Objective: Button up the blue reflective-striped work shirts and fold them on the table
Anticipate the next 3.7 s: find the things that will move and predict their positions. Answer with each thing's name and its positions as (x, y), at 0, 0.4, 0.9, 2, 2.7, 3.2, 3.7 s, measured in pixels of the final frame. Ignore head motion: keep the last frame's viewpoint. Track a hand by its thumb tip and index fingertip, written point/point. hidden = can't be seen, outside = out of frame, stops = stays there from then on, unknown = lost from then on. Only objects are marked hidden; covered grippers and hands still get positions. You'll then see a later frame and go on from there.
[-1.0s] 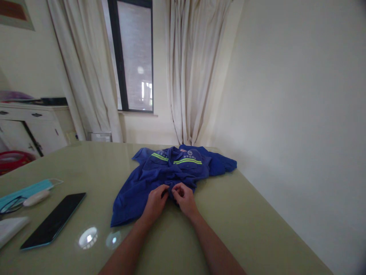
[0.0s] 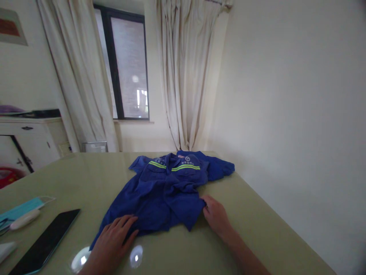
blue reflective-striped work shirt: (163, 189) (170, 204) (170, 201) (166, 194) (167, 193) (166, 188) (164, 187)
left hand: (136, 231)/(138, 220) (160, 231)/(163, 230) (174, 221)/(176, 204) (169, 218)/(171, 202) (174, 214)/(173, 199) (170, 199)/(172, 191) (155, 191)/(160, 190)
right hand: (207, 207)/(200, 199) (223, 253)/(206, 238) (209, 186)/(209, 182) (206, 151)/(219, 148) (163, 184)/(167, 174) (163, 181)/(162, 173) (168, 224)/(163, 218)

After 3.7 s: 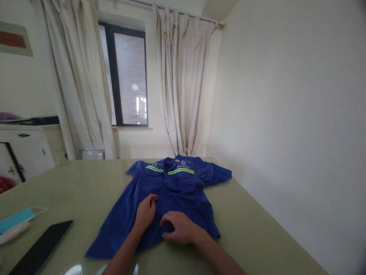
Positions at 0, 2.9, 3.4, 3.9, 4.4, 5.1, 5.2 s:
right hand: (166, 235)/(160, 228) (177, 204)/(175, 204) (180, 199)/(179, 200) (182, 199)/(174, 201) (178, 203)/(179, 202) (172, 220)/(169, 219) (172, 221)/(169, 220)

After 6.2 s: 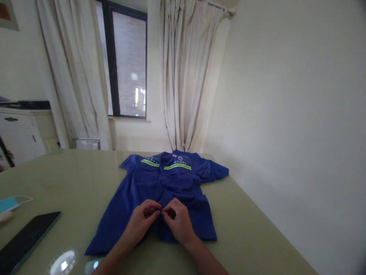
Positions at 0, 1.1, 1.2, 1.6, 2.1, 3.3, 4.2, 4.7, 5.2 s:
left hand: (160, 211)/(161, 208) (162, 208)/(161, 214) (162, 206)/(161, 215) (162, 212)/(155, 217) (158, 214)/(163, 207) (157, 214)/(156, 212) (157, 213)/(160, 211) (165, 208)/(161, 218) (163, 205)/(158, 209)
right hand: (164, 213)/(163, 215) (165, 206)/(166, 209) (165, 208)/(166, 210) (164, 209)/(164, 211) (162, 211)/(164, 214) (168, 206)/(164, 206) (167, 207)/(163, 201) (166, 198)/(164, 196) (167, 203)/(165, 203)

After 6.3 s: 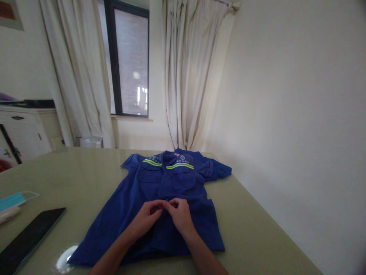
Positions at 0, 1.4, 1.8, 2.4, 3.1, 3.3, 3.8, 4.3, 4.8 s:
blue reflective-striped work shirt: (162, 192) (162, 192) (162, 192) (161, 192) (162, 193) (161, 192) (163, 201) (165, 204) (165, 204)
left hand: (163, 210)/(169, 206) (159, 210)/(162, 212) (160, 205)/(163, 206) (161, 203)/(158, 200) (161, 206)/(165, 204) (154, 199)/(159, 196) (153, 228)/(158, 208) (164, 202)/(164, 203) (163, 203)/(166, 205)
right hand: (164, 202)/(165, 207) (164, 205)/(164, 215) (165, 206)/(164, 207) (164, 208)/(163, 208) (165, 202)/(165, 205) (166, 206)/(163, 200) (159, 207)/(163, 203) (174, 206)/(174, 206) (172, 202)/(173, 202)

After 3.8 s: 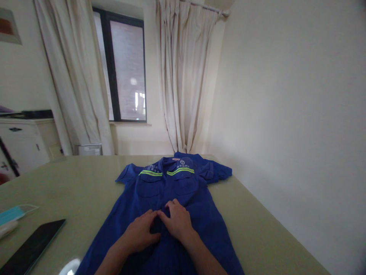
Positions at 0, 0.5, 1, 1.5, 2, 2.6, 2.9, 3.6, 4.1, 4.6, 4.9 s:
blue reflective-striped work shirt: (164, 207) (166, 210) (167, 209) (167, 209) (167, 208) (166, 210) (166, 210) (167, 213) (167, 223) (169, 228) (168, 229)
left hand: (156, 235)/(160, 215) (165, 207)/(166, 208) (164, 209)/(168, 210) (165, 207)/(168, 209) (165, 210)/(169, 208) (167, 206)/(167, 205) (168, 208)/(168, 207) (159, 215)/(162, 203) (161, 204)/(163, 204) (165, 207)/(167, 208) (164, 206)/(167, 207)
right hand: (161, 214)/(165, 209) (176, 211)/(176, 211) (173, 207)/(175, 207) (171, 205)/(172, 207) (172, 209)/(169, 210) (172, 208)/(167, 210) (172, 206)/(170, 208) (173, 207)/(172, 205) (169, 202)/(167, 202) (171, 205)/(169, 200) (171, 209)/(167, 207)

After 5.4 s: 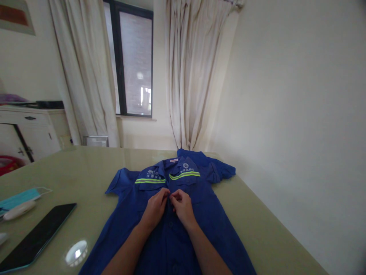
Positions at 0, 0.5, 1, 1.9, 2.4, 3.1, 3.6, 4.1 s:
blue reflective-striped work shirt: (170, 221) (171, 221) (171, 221) (172, 227) (170, 229) (170, 232) stops
right hand: (170, 195)/(170, 199) (172, 197)/(172, 198) (176, 197)/(172, 201) (173, 193)/(173, 190) (174, 190)/(174, 190) (173, 194)/(170, 191) (173, 197)/(168, 192) (170, 194)/(166, 191)

